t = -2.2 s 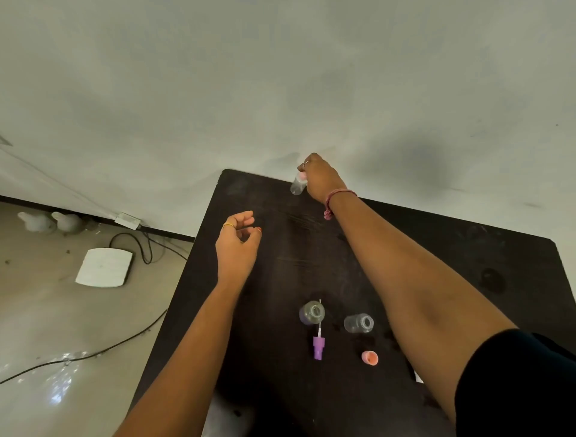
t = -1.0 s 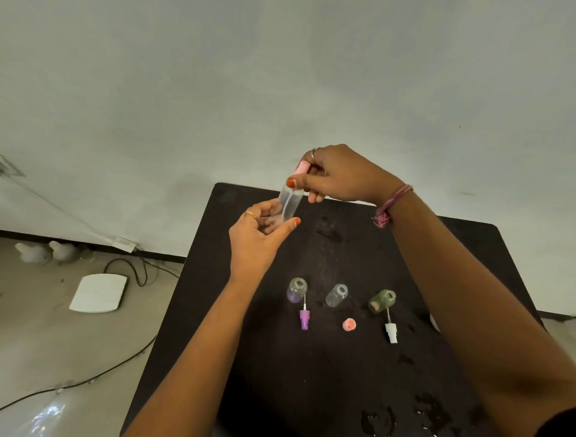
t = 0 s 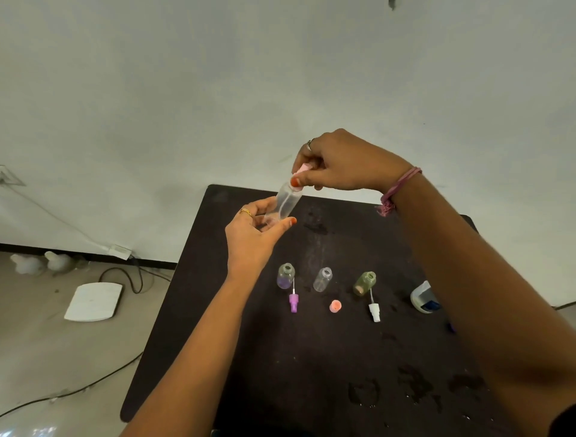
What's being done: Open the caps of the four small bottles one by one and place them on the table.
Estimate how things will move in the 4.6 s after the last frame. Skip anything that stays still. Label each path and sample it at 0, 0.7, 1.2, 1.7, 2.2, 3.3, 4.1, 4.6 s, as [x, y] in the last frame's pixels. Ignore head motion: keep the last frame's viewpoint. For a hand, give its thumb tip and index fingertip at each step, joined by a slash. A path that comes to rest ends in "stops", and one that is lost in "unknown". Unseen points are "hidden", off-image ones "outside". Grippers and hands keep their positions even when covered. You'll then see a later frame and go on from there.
small clear spray bottle: [284, 205] [283, 208] [280, 211] [279, 212] [271, 215] [224, 264] [241, 272] [244, 270]
pink spray pump cap: [303, 171] [304, 178] [303, 177] [302, 176] [314, 164] [263, 265] [258, 292] [259, 289]
left hand: [292, 215]/[274, 197] [293, 219]/[276, 201] [289, 220]/[271, 202] [287, 223]/[269, 205] [277, 229]/[260, 213] [233, 273]/[218, 262] [247, 281]/[237, 269] [244, 283]/[236, 266]
right hand: [291, 178]/[295, 172] [294, 189]/[291, 174] [281, 187]/[292, 176] [282, 189]/[290, 175] [307, 178]/[305, 164] [254, 266]/[260, 264] [253, 296]/[262, 292] [250, 293]/[261, 288]

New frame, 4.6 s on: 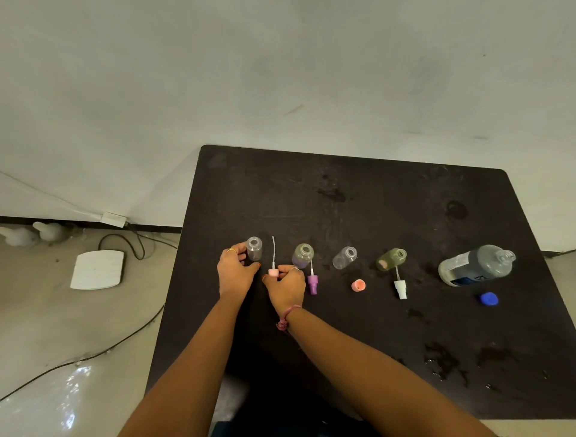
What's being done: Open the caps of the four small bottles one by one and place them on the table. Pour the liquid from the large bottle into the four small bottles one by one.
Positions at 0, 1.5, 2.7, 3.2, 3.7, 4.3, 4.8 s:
small clear spray bottle: [255, 249] [273, 254] stops
small yellowish bottle: [391, 259] [391, 259] [444, 229] outside outside outside outside
large clear bottle with blue label: [475, 266] [475, 266] [512, 248] outside outside outside outside
left hand: [256, 265]/[245, 244] [395, 286]/[372, 263] [448, 236]/[444, 219] outside/[569, 168] outside outside outside
right hand: [264, 275]/[275, 268] [471, 295]/[486, 293] [493, 251]/[511, 230] outside outside outside outside

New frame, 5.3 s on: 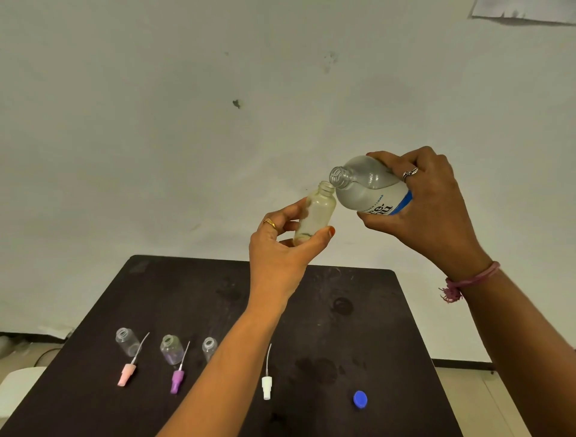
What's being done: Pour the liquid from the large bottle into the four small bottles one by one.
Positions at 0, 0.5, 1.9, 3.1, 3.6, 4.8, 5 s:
right hand: [361, 214]/[374, 156] [365, 211]/[376, 153] [366, 210]/[375, 153] stops

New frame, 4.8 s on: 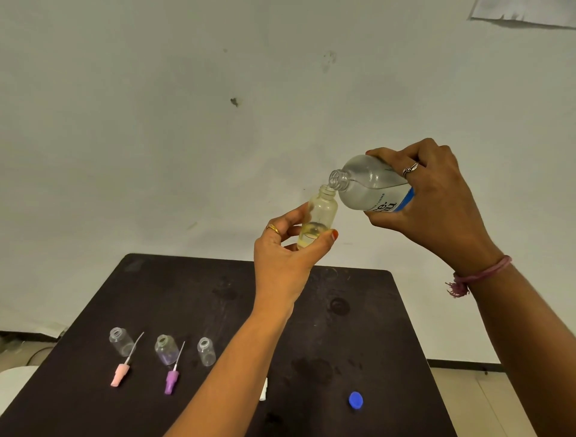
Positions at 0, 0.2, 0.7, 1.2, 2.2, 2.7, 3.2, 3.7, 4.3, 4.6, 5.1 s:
small yellowish bottle: [318, 217] [318, 216] [318, 217] [319, 216] [334, 224] [342, 226] [347, 224] [345, 219] stops
large clear bottle with blue label: [373, 184] [373, 183] [373, 184] [374, 187] [399, 190] [409, 191] [410, 188] [405, 186] stops
left hand: [336, 228]/[311, 201] [335, 226]/[311, 201] [334, 226]/[310, 200] [336, 226]/[312, 201] [353, 233]/[325, 206] [363, 237]/[335, 208] [367, 236]/[340, 208] [363, 230]/[338, 202] [364, 227]/[338, 201] stops
right hand: [368, 211]/[376, 152] [369, 211]/[376, 152] [367, 212]/[374, 154] [362, 217]/[374, 158] [378, 220]/[402, 158] [393, 223]/[413, 161] [398, 222]/[413, 157] [398, 218]/[410, 154] [399, 214]/[411, 150] stops

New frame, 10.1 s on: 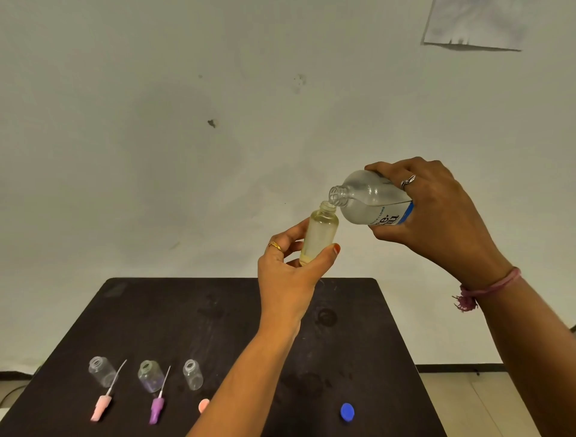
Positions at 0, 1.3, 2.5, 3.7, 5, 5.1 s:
small yellowish bottle: [320, 233] [318, 248] [237, 344] [232, 372] stops
large clear bottle with blue label: [372, 197] [365, 238] [287, 328] [289, 348] [270, 342] [268, 336]
small slim clear bottle: [193, 374] [193, 374] [193, 374] [193, 374] [179, 333] [173, 322]
left hand: [338, 241]/[311, 217] [335, 254]/[308, 233] [248, 353]/[238, 332] [235, 387]/[225, 356] [186, 340]/[180, 326] [182, 329]/[175, 315]
right hand: [372, 226]/[374, 169] [349, 259]/[365, 211] [268, 337]/[290, 304] [272, 359]/[292, 329] [249, 349]/[277, 317] [248, 341]/[276, 310]

